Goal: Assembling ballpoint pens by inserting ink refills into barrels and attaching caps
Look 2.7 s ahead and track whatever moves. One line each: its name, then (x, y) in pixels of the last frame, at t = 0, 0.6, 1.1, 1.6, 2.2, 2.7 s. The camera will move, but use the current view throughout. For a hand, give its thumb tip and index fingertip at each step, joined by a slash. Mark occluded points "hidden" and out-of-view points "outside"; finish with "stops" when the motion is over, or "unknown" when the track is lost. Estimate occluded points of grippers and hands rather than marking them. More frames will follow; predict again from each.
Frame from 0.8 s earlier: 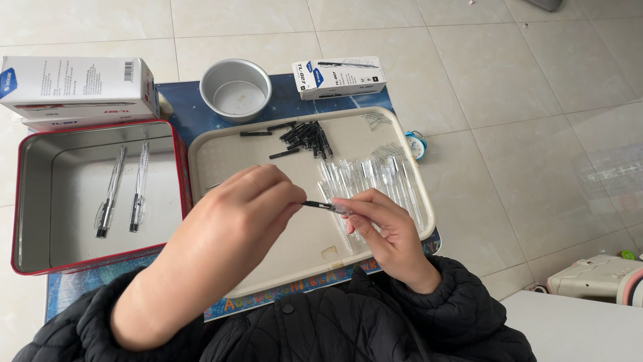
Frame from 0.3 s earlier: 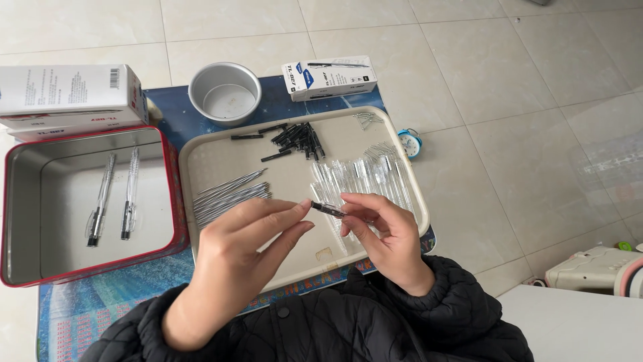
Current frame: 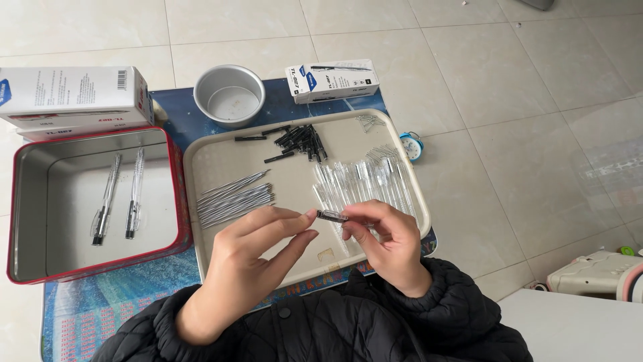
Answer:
clear ballpoint pen with black end: (352, 221) (346, 224) (311, 239) (94, 192) (103, 192) (103, 192)
left hand: (314, 235)/(314, 220) (315, 249)/(308, 213) (291, 250)/(290, 240) (92, 216)/(83, 220) (176, 215)/(186, 213) (215, 184)/(220, 189)
right hand: (346, 226)/(346, 211) (337, 227)/(338, 215) (315, 257)/(325, 203) (381, 192)/(400, 160) (419, 146)/(416, 144) (389, 124)/(386, 126)

